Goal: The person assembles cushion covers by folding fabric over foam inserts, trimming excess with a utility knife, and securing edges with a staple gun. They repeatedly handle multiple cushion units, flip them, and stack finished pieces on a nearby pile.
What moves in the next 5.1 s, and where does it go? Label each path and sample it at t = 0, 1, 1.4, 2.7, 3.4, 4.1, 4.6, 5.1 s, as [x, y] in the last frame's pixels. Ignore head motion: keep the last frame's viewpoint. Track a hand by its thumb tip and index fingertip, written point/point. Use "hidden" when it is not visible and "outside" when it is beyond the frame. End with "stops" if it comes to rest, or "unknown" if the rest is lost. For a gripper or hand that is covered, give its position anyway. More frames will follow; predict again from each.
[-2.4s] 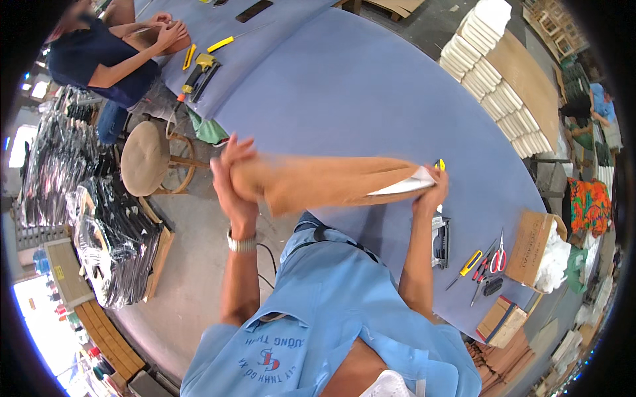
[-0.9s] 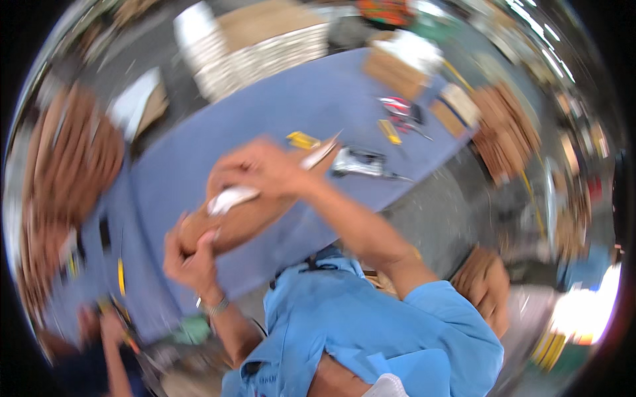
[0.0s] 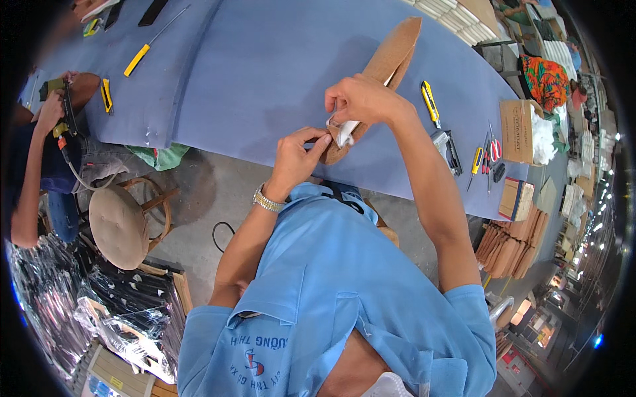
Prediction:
tan fabric-covered cushion: [376, 87] [384, 89] [382, 92] [374, 96] [378, 98] [383, 97] [388, 95] [377, 79]
yellow utility knife: [430, 103] [430, 103] [442, 92] [407, 138] [406, 138] [405, 142] [404, 144] [451, 122]
left hand: [328, 141]/[327, 133] [356, 150]/[335, 141] [345, 161]/[328, 141] [351, 134]/[325, 140] [355, 138]/[329, 144] [361, 147]/[339, 151] [362, 149]/[341, 153] [347, 136]/[327, 140]
right hand: [336, 122]/[335, 113] [427, 103]/[438, 98] [428, 100]/[432, 99] [376, 120]/[371, 127] [376, 125]/[369, 133] [381, 132]/[376, 137] [386, 133]/[385, 138] [436, 119]/[439, 125]

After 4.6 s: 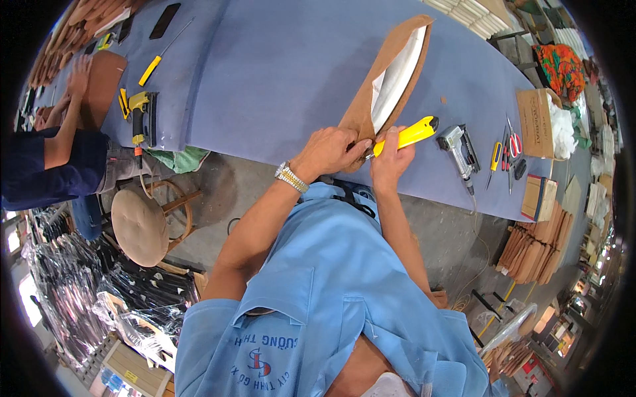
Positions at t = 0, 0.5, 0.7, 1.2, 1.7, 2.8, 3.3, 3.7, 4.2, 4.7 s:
tan fabric-covered cushion: [390, 87] [375, 72] [372, 75] [374, 78] [361, 92] [380, 90] [372, 75] [367, 73] [375, 85] [376, 96]
yellow utility knife: [405, 136] [461, 113] [472, 126] [480, 119] stops
left hand: [367, 145]/[346, 150] [348, 132]/[330, 137] [346, 147]/[328, 137] [343, 151]/[325, 131] [313, 124]/[295, 102] [322, 126]/[295, 118] [301, 108]/[288, 107] [295, 100]/[284, 98] [301, 130]/[285, 121] [308, 146]/[294, 139]
right hand: [390, 127]/[390, 132] [447, 112]/[451, 118] [460, 125]/[471, 127] [363, 119]/[335, 113] [327, 108]/[314, 102] [316, 120]/[309, 116] [304, 98]/[297, 97] [300, 92]/[293, 91] [302, 114]/[300, 111] [307, 135]/[307, 127]

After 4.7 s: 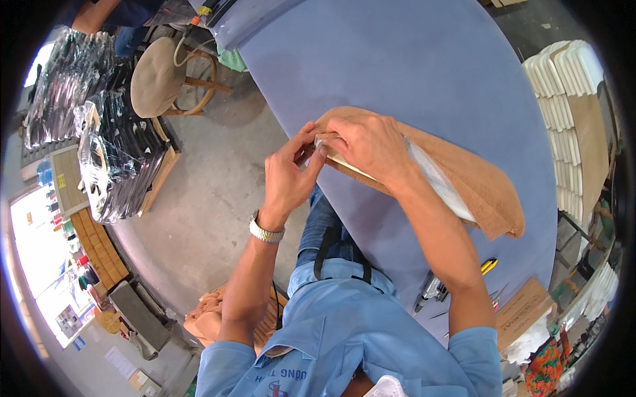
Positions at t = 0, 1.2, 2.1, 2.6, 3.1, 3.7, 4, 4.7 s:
tan fabric-covered cushion: [425, 169] [433, 175] [425, 183] [428, 178] [432, 173] [457, 200] [458, 205] [441, 184]
left hand: [321, 149]/[317, 131] [315, 144]/[311, 138] [310, 154]/[305, 145] [313, 139]/[308, 136] [326, 137]/[326, 123] [373, 182]/[390, 138] [382, 208]/[396, 162] [355, 206]/[353, 174]
right hand: [329, 140]/[337, 133] [324, 136]/[329, 128] [314, 152]/[323, 139] [323, 135]/[331, 127] [339, 130]/[345, 119] [414, 184]/[403, 172] [415, 206]/[407, 195] [410, 243]/[418, 234]

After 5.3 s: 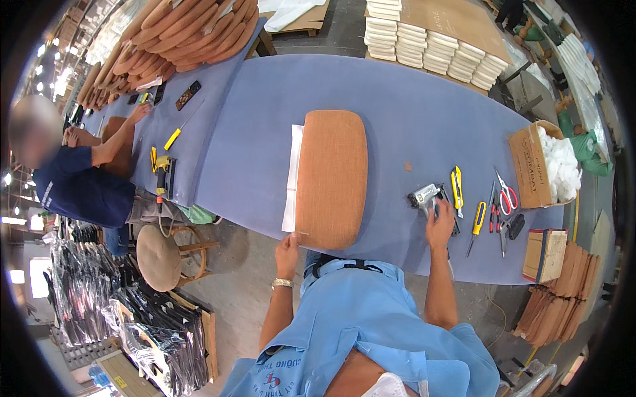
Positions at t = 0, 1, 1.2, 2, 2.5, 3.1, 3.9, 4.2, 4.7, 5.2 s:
tan fabric-covered cushion: [330, 179] [336, 174] [336, 177] [342, 174] [361, 190] [337, 172] [318, 192] [341, 183] [363, 180] [369, 176]
left hand: [294, 232]/[291, 234] [324, 171]/[322, 159] [329, 163]/[323, 149] [323, 182]/[324, 167] [323, 150]/[337, 136] [377, 191]/[331, 156] [289, 232]/[276, 213] [335, 222]/[314, 197] [378, 208]/[352, 169] [393, 213]/[367, 172]
right hand: [429, 210]/[438, 199] [342, 200]/[349, 177] [339, 207]/[348, 173] [358, 168]/[335, 168] [378, 138]/[354, 127] [371, 171]/[341, 138] [375, 160]/[348, 145] [383, 140]/[357, 128] [380, 166]/[379, 149] [375, 115]/[377, 104]

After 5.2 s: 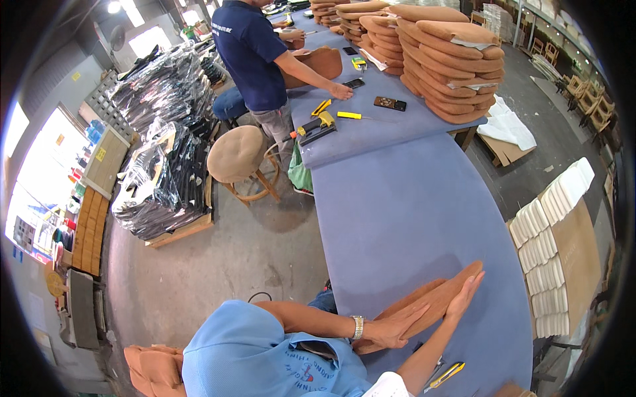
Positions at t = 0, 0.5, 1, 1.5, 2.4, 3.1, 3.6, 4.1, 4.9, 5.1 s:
tan fabric-covered cushion: [425, 306] [426, 306] [434, 308] [387, 276] [142, 270] [126, 252] [133, 319] [126, 341] [138, 370] [144, 369]
left hand: [406, 342]/[429, 304] [438, 309]/[443, 286] [431, 311]/[441, 297] [362, 302]/[369, 263] [124, 292]/[136, 274] [123, 264]/[129, 262] [134, 326]/[138, 327] [126, 345]/[131, 351] [159, 344]/[166, 338] [165, 351]/[174, 343]
right hand: [475, 278]/[482, 271] [478, 306]/[480, 294] [446, 321]/[444, 303] [361, 302]/[356, 288] [161, 267]/[157, 276] [141, 260]/[149, 251] [130, 298]/[133, 295] [126, 319]/[132, 318] [127, 353]/[130, 355] [131, 352]/[133, 355]

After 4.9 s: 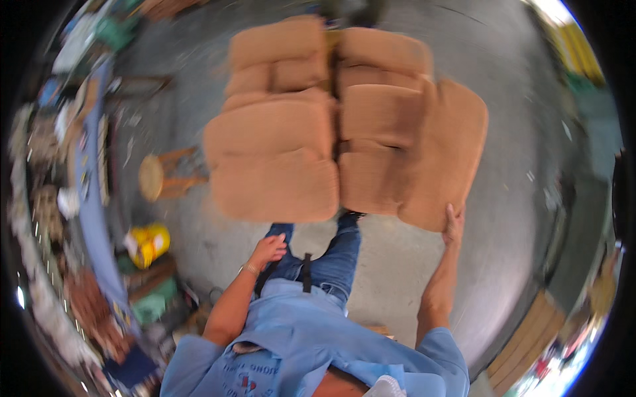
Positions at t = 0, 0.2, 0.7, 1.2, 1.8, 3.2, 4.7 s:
tan fabric-covered cushion: [274, 187] [274, 187] [275, 186] [218, 176] [268, 183] hidden hidden
tan fabric-covered cushion: [268, 129] [268, 129] [268, 129] [275, 98] [273, 113] hidden hidden
left hand: [283, 235]/[283, 240] [273, 221]/[280, 225] [280, 204]/[281, 203] [244, 178]/[246, 173] [271, 201]/[274, 196] [69, 352]/[63, 358] unknown
right hand: [448, 204]/[456, 195] [446, 201]/[456, 192] [358, 141]/[362, 138] [319, 90]/[328, 81] [340, 100]/[347, 99] [44, 294]/[47, 302] [43, 269]/[44, 275]

